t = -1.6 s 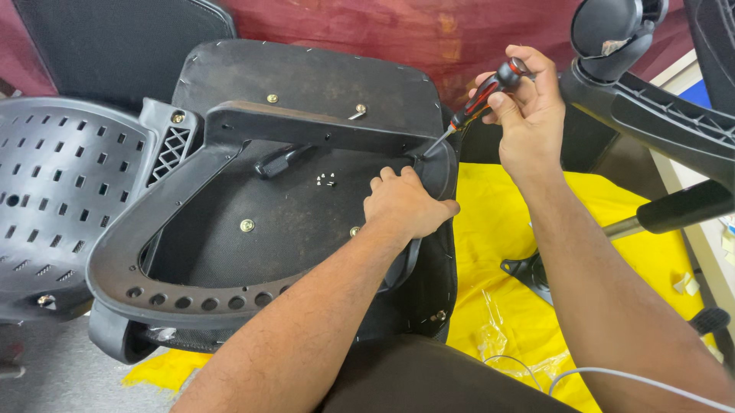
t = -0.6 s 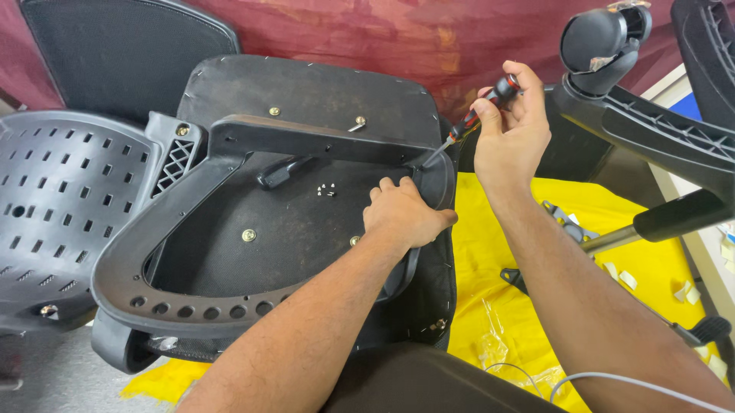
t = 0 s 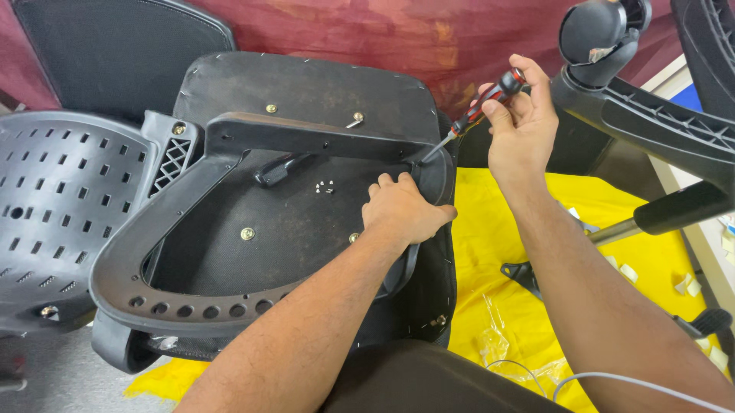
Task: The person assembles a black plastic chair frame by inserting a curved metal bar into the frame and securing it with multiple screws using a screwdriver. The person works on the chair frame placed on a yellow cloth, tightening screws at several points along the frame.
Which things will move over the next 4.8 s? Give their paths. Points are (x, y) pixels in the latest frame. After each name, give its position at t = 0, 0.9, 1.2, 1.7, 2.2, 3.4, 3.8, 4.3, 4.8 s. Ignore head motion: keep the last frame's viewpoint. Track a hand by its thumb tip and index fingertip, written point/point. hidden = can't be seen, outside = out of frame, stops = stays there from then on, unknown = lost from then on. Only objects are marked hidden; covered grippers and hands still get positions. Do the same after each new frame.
right hand: (488, 106)/(515, 63) (480, 103)/(511, 60) (478, 101)/(514, 66) (480, 101)/(512, 62) (475, 96)/(515, 61) (479, 96)/(506, 56) (482, 95)/(516, 59) (483, 99)/(509, 60) (471, 94)/(503, 57)

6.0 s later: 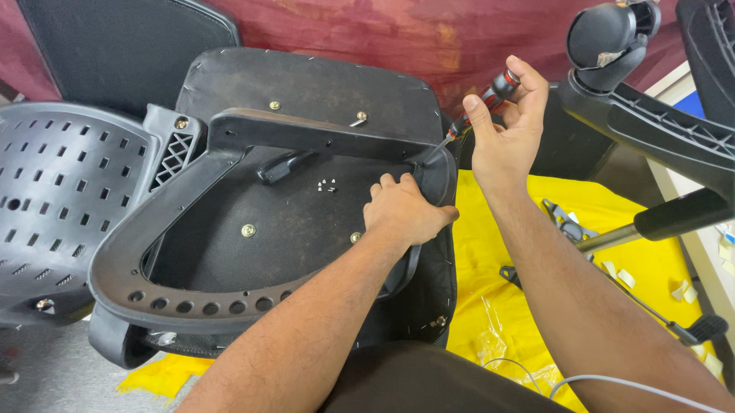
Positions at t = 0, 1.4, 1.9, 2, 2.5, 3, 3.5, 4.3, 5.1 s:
right hand: (469, 98)/(510, 66) (482, 100)/(507, 57) (474, 104)/(508, 59) (473, 104)/(507, 59) (486, 99)/(511, 61) (476, 97)/(509, 58) (475, 97)/(509, 59) (471, 98)/(507, 64) (470, 98)/(508, 62)

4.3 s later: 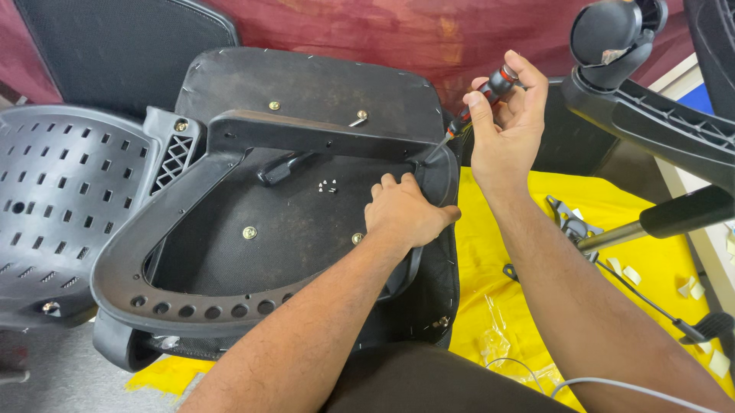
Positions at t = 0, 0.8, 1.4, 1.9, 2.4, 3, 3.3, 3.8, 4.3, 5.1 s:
right hand: (472, 98)/(508, 63) (470, 98)/(509, 60) (475, 95)/(499, 59) (477, 91)/(503, 59) (473, 93)/(502, 59) (473, 93)/(504, 60) (472, 95)/(502, 62) (474, 98)/(501, 62) (477, 102)/(499, 62) (463, 99)/(480, 53)

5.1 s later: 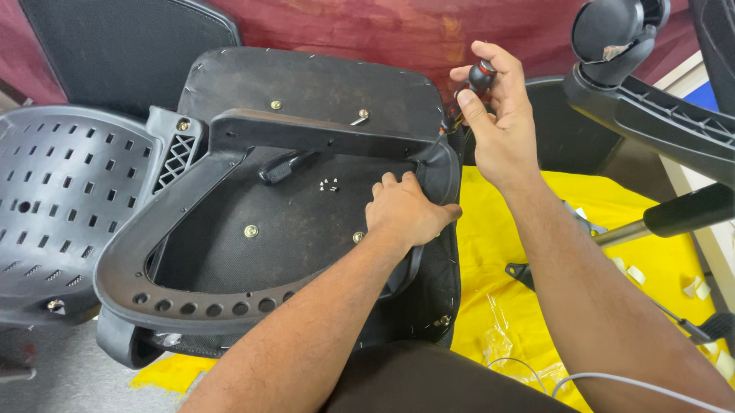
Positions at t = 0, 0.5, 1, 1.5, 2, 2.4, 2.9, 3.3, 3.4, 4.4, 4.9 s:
left hand: (460, 213)/(406, 179) (459, 211)/(406, 180) (459, 212)/(405, 178) (459, 211)/(406, 180) (459, 212)/(405, 179) (459, 212)/(406, 180) (459, 212)/(406, 179) (460, 211)/(406, 178) (459, 212)/(406, 179) (458, 212)/(406, 180) (435, 234)/(392, 208)
right hand: (462, 96)/(479, 49) (460, 94)/(480, 50) (459, 92)/(481, 47) (460, 94)/(486, 48) (458, 94)/(485, 50) (459, 94)/(485, 50) (459, 93)/(486, 49) (461, 93)/(489, 50) (460, 93)/(489, 48) (475, 87)/(506, 46) (473, 92)/(499, 50)

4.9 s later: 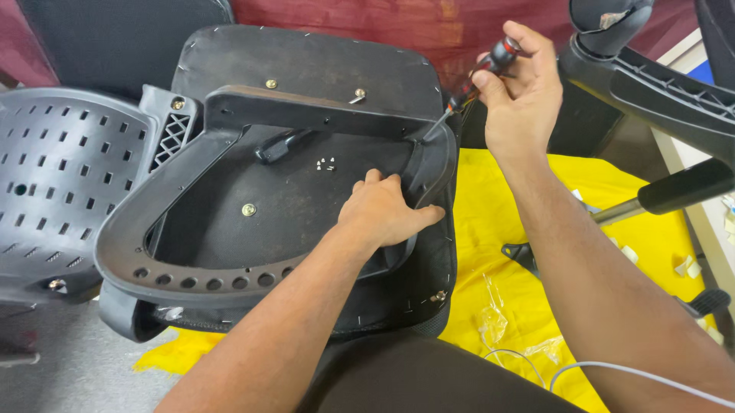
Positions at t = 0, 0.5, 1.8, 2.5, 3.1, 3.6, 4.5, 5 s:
red and black screwdriver: (471, 88) (483, 95) (511, 108) (487, 156) (487, 161) (506, 154) (479, 146) (466, 136)
black plastic armrest frame: (286, 114) (299, 115) stops
small screw: hidden hidden hidden (383, 152) (385, 147) (399, 151) hidden hidden
left hand: (437, 217)/(394, 191) (388, 191)/(369, 175) (342, 164)/(339, 160) (371, 154)/(377, 148) (375, 146)/(382, 139) (386, 155)/(399, 145) (446, 222)/(402, 194) (448, 222)/(400, 191)
right hand: (479, 75)/(507, 31) (490, 86)/(532, 43) (525, 101)/(590, 66) (533, 154)/(576, 140) (528, 148)/(575, 147) (528, 149)/(607, 124) (481, 148)/(526, 92) (469, 133)/(507, 79)

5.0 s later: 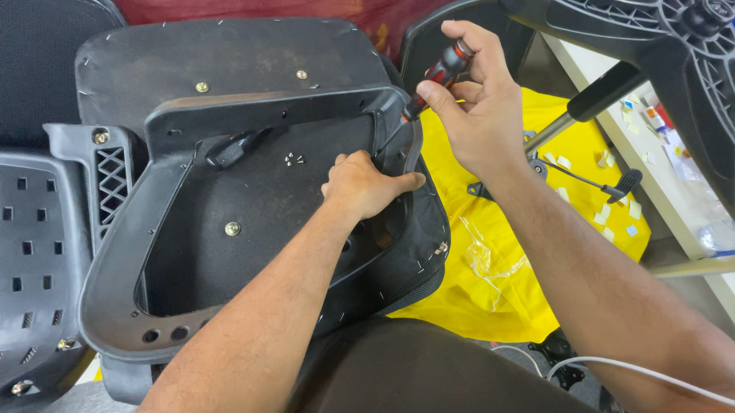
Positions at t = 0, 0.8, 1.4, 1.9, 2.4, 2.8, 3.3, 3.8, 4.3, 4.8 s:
red and black screwdriver: (425, 96) (420, 96) (426, 101) (433, 102) (427, 109) (411, 90) (407, 97) (407, 105) (418, 100) (420, 101)
right hand: (427, 93)/(452, 31) (433, 86)/(452, 30) (435, 64)/(452, 30) (448, 94)/(465, 36) (438, 76)/(457, 33) (415, 78)/(428, 15) (400, 79)/(419, 18) (410, 67)/(426, 26) (429, 83)/(441, 31) (425, 84)/(448, 39)

